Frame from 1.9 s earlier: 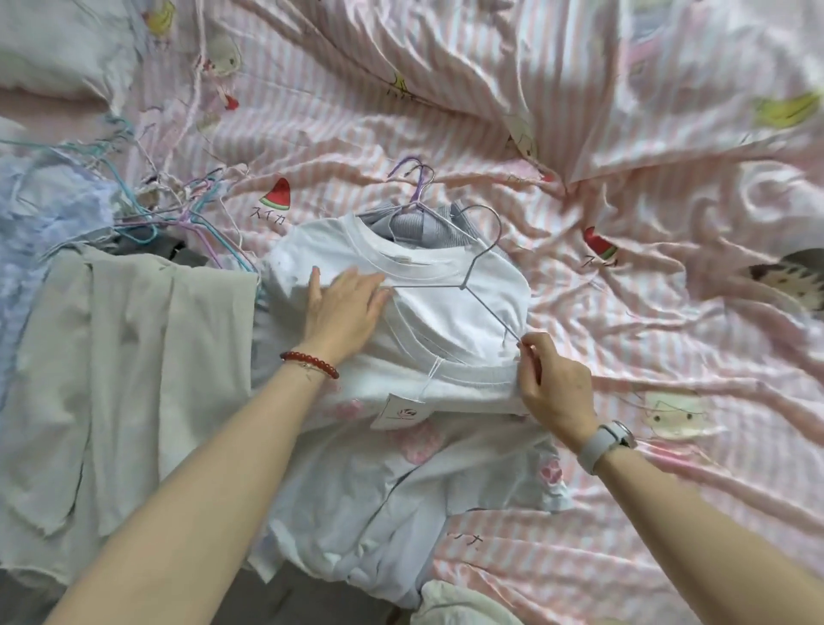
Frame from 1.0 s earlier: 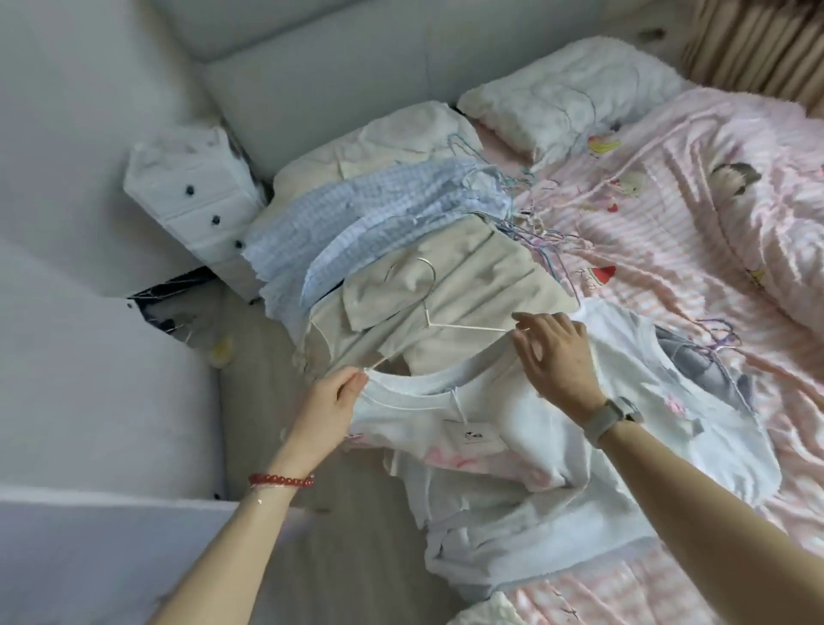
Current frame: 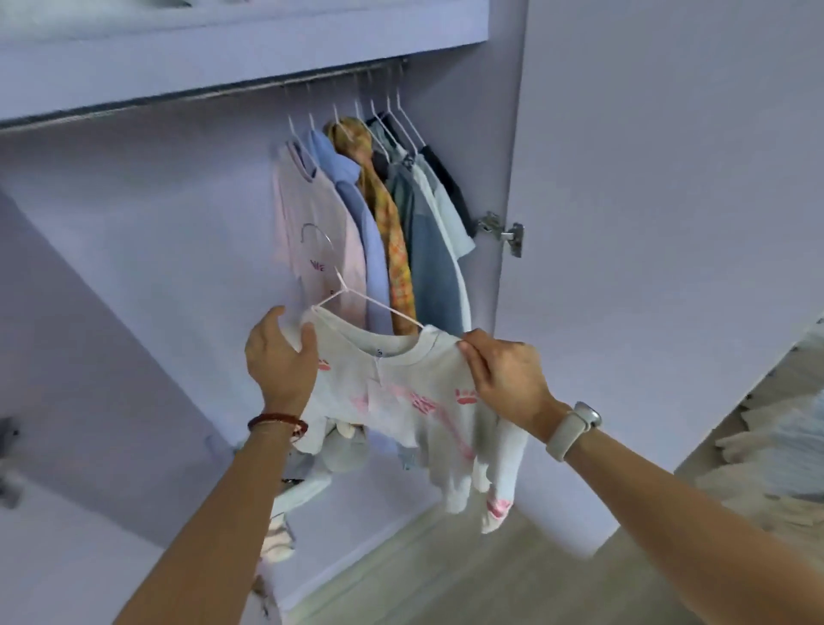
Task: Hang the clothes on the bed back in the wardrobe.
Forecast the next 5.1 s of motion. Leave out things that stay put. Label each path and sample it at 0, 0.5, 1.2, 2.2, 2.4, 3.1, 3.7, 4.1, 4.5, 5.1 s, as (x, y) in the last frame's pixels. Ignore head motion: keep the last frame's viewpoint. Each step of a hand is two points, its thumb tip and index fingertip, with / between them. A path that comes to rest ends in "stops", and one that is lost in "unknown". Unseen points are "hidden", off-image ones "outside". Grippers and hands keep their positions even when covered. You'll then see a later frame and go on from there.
white shirt with pink prints on hanger: (406, 399) (312, 336) (309, 265) hidden hidden hidden hidden hidden hidden hidden
left hand: (302, 322)/(278, 307) (207, 213)/(178, 161) (198, 157)/(154, 71) (667, 473)/(681, 445) outside outside outside outside outside outside
right hand: (464, 337)/(462, 344) (339, 223)/(341, 240) (296, 188)/(302, 197) (792, 609)/(811, 584) outside unknown

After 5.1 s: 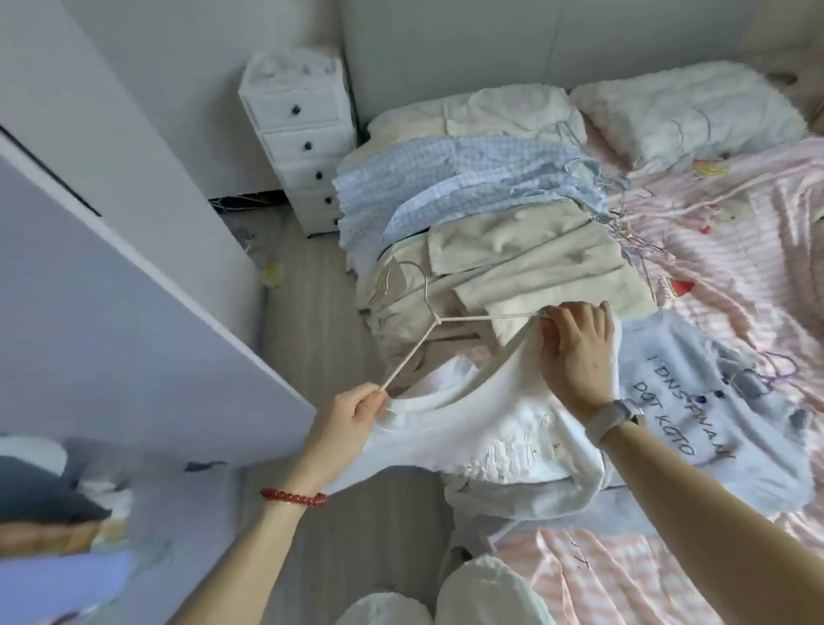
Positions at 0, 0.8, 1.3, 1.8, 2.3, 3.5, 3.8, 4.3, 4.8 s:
white embellished shirt on hanger: (502, 438) outside outside outside outside hidden hidden hidden hidden
gray lettered polo sweater on purple hanger: (682, 419) (682, 419) (682, 419) (682, 419) (682, 419) (682, 419) (682, 419) (610, 426) (624, 422)
left hand: (378, 391)/(387, 411) outside unknown
right hand: (553, 323)/(546, 315) outside outside unknown

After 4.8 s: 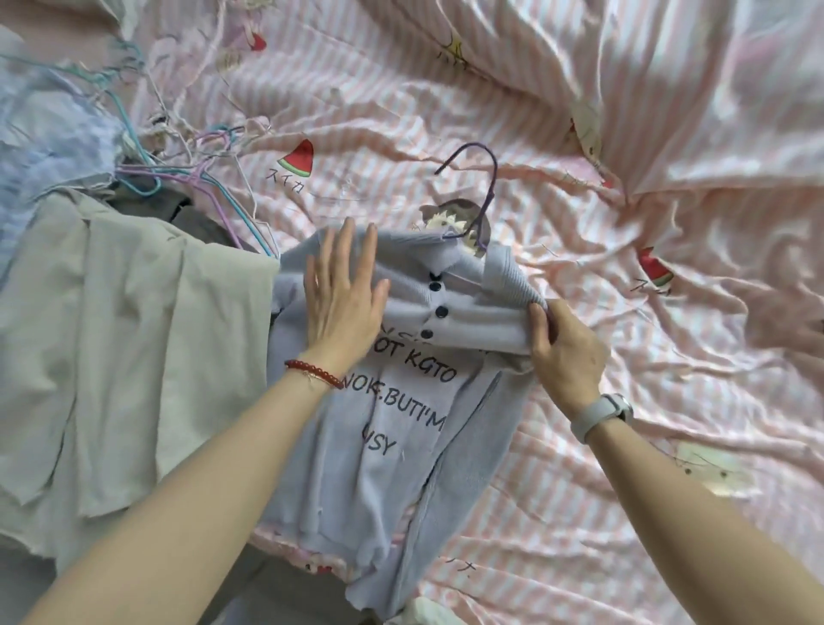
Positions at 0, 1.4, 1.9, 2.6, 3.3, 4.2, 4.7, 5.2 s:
gray lettered polo sweater on purple hanger: (399, 380) outside outside outside hidden hidden hidden hidden
left hand: (383, 277)/(368, 224) outside outside unknown
right hand: (539, 304)/(542, 322) outside outside unknown

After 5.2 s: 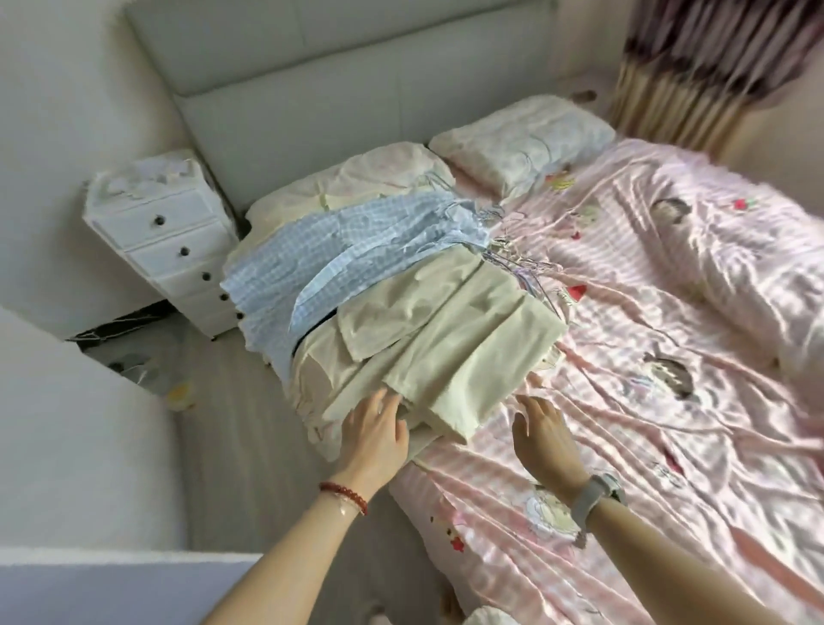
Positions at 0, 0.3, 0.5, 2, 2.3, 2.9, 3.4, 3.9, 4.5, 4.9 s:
beige trousers on white hanger: (431, 341) (431, 341) (431, 341) (419, 357) (420, 351) (364, 369) (263, 561) (374, 585) outside outside
left hand: (399, 416)/(396, 390) (437, 355)/(438, 342) (426, 319)/(426, 303) (446, 305)/(446, 290) (442, 304)/(446, 291) (329, 367)/(328, 353) outside (194, 617)/(161, 569) outside unknown
right hand: (519, 415)/(518, 395) (531, 369)/(536, 357) (486, 344)/(490, 317) (518, 293)/(509, 299) (531, 297)/(522, 302) (440, 244)/(438, 251) (303, 337)/(308, 349) (363, 498)/(367, 502) outside outside

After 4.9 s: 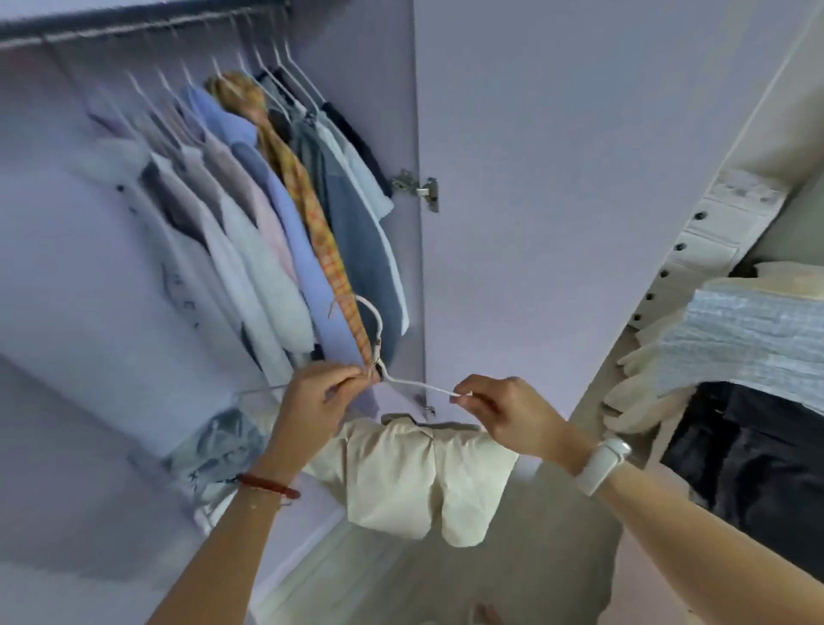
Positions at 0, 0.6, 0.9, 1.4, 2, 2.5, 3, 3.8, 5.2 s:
beige trousers on white hanger: (412, 477) (208, 464) (99, 401) (123, 304) (105, 299) (119, 307) (153, 315) stops
black trousers on pink hanger: (753, 464) (753, 464) (753, 464) (753, 464) (753, 464) (753, 464) (753, 464) (753, 464) (781, 497)
left hand: (364, 374)/(363, 379) outside outside outside outside outside (285, 276)/(271, 237) outside outside
right hand: (460, 391)/(454, 396) (151, 313)/(140, 332) (64, 220)/(79, 238) (68, 193)/(63, 206) (50, 153)/(46, 169) (64, 180)/(62, 158) (365, 272)/(361, 245) outside outside

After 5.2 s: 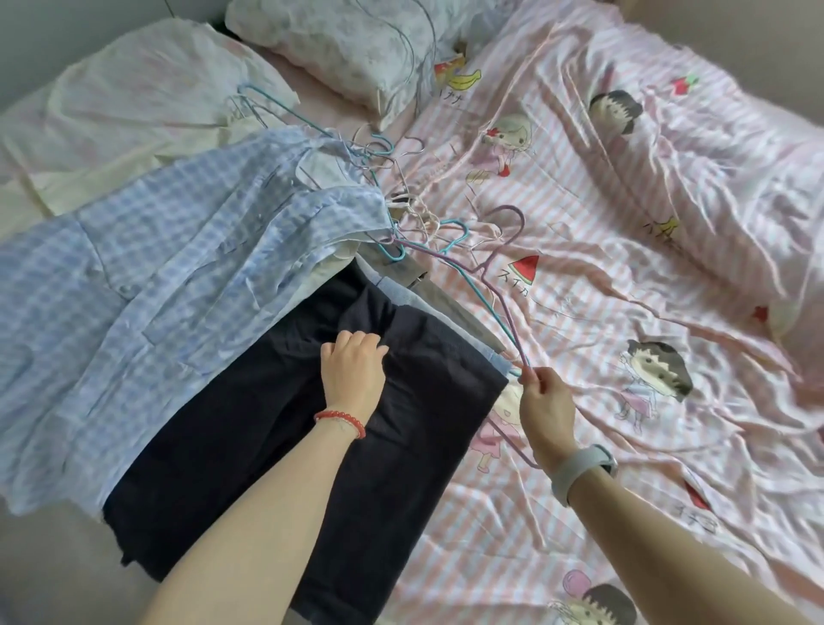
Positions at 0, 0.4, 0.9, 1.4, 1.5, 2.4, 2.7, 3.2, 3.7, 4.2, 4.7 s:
black trousers on pink hanger: (322, 432) (311, 506) outside outside hidden hidden hidden hidden hidden hidden hidden
left hand: (381, 342)/(374, 346) (432, 481)/(431, 501) outside unknown
right hand: (527, 366)/(517, 379) (596, 466)/(579, 454) (649, 623)/(603, 593) unknown

